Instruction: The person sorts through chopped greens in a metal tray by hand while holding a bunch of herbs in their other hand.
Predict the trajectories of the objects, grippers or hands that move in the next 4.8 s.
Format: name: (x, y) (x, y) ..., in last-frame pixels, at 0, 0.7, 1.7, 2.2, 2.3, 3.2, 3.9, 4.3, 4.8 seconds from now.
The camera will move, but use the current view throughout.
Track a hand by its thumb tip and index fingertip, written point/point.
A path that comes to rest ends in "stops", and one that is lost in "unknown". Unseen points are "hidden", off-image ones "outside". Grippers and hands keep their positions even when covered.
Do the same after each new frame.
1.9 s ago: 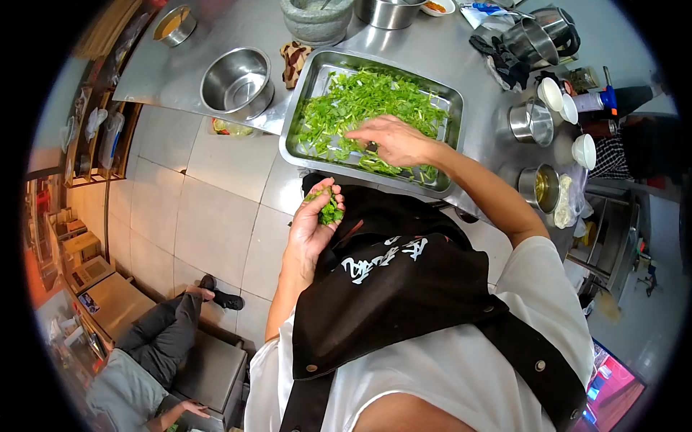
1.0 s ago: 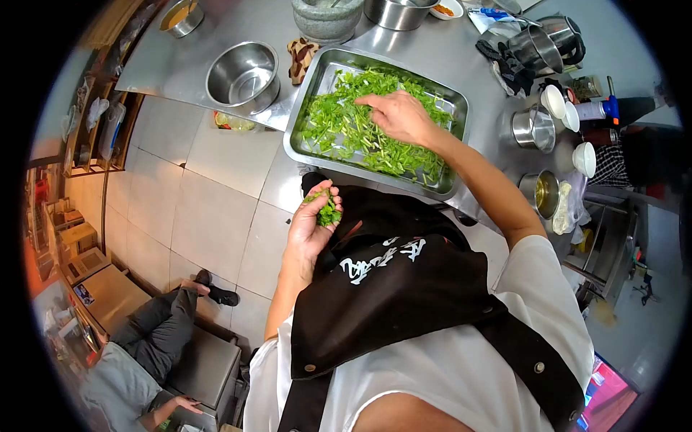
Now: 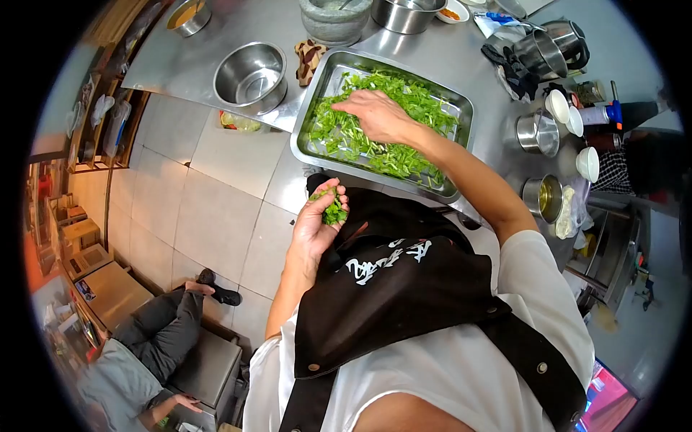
bunch of green herbs: (333, 211) (330, 211) (343, 202) (355, 198) (353, 199) (329, 212) stops
left hand: (332, 193)/(334, 182) (329, 192)/(331, 182) (344, 184)/(347, 172) (358, 180)/(359, 170) (355, 182)/(355, 171) (328, 195)/(329, 183) (326, 193)/(327, 181) (329, 192)/(329, 181) (329, 191)/(331, 176)
right hand: (364, 119)/(337, 107) (359, 120)/(353, 118) (377, 133)/(376, 131) (372, 166)/(368, 164) (365, 142)/(355, 139) (384, 132)/(365, 129) (399, 110)/(374, 88) (399, 126)/(372, 103) (391, 134)/(368, 123)

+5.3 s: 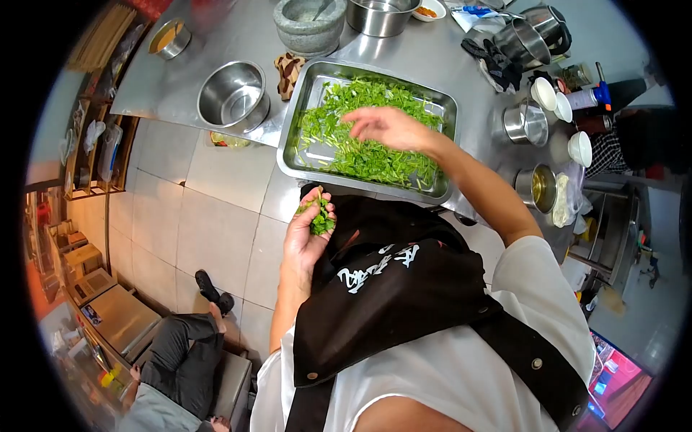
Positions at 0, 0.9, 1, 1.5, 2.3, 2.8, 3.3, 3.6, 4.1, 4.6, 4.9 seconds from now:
bunch of green herbs: (320, 219) (325, 215) (327, 215) (344, 201) (341, 211) (327, 217) (321, 218) (327, 212) (316, 219) stops
left hand: (317, 204)/(318, 189) (323, 199)/(324, 185) (323, 198)/(325, 184) (343, 186)/(343, 171) (342, 196)/(341, 181) (325, 203)/(325, 188) (319, 203)/(318, 188) (325, 199)/(324, 182) (314, 206)/(311, 187) stops
right hand: (365, 135)/(344, 121) (369, 114)/(367, 113) (371, 113)/(365, 109) (373, 150)/(371, 149) (368, 109)/(359, 93) (361, 111)/(348, 108) (344, 105)/(329, 93) (323, 131)/(300, 109) (355, 128)/(334, 111) (332, 154)/(311, 142) (326, 155)/(304, 141)

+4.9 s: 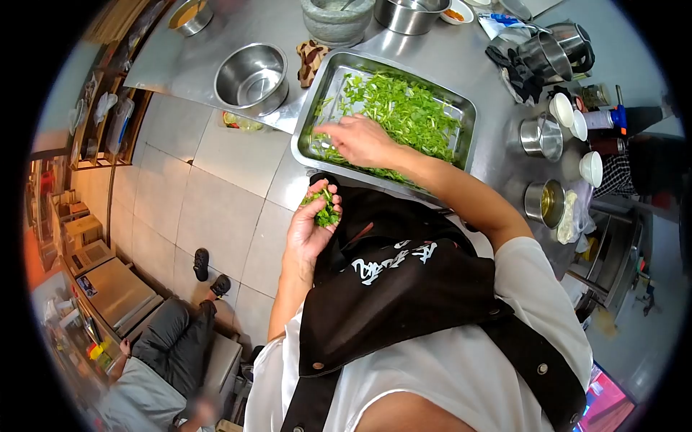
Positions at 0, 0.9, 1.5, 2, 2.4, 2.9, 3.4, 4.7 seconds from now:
bunch of green herbs: (325, 212) (328, 211) (327, 210) (328, 206) (330, 205) (342, 201) (356, 194) (337, 208)
pile of chopped greens: (395, 122) (392, 136) (389, 133) (387, 133) (389, 127) (414, 124) (414, 124) (405, 133)
left hand: (324, 200)/(323, 182) (328, 199)/(327, 179) (327, 198)/(328, 181) (329, 195)/(329, 178) (331, 192)/(331, 175) (336, 179)/(339, 168) (358, 181)/(359, 166) (335, 192)/(338, 179)
right hand: (342, 147)/(321, 131) (378, 108)/(366, 92) (372, 86)/(361, 67) (346, 96)/(337, 93) (330, 104)/(333, 101) (345, 186)/(343, 178) (404, 115)/(397, 104) (391, 144)/(386, 140)

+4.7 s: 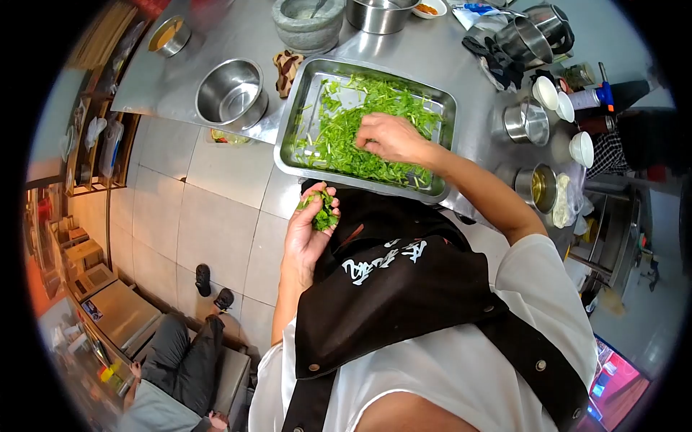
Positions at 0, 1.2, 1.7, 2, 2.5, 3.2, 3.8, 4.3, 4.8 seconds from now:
right hand: (371, 145)/(365, 142) (362, 121)/(357, 101) (398, 97)/(393, 87) (398, 104)/(397, 88) (392, 100)/(387, 93) (390, 89)/(385, 86) (385, 89)/(373, 74) (371, 97)/(355, 81) (388, 105)/(371, 92)

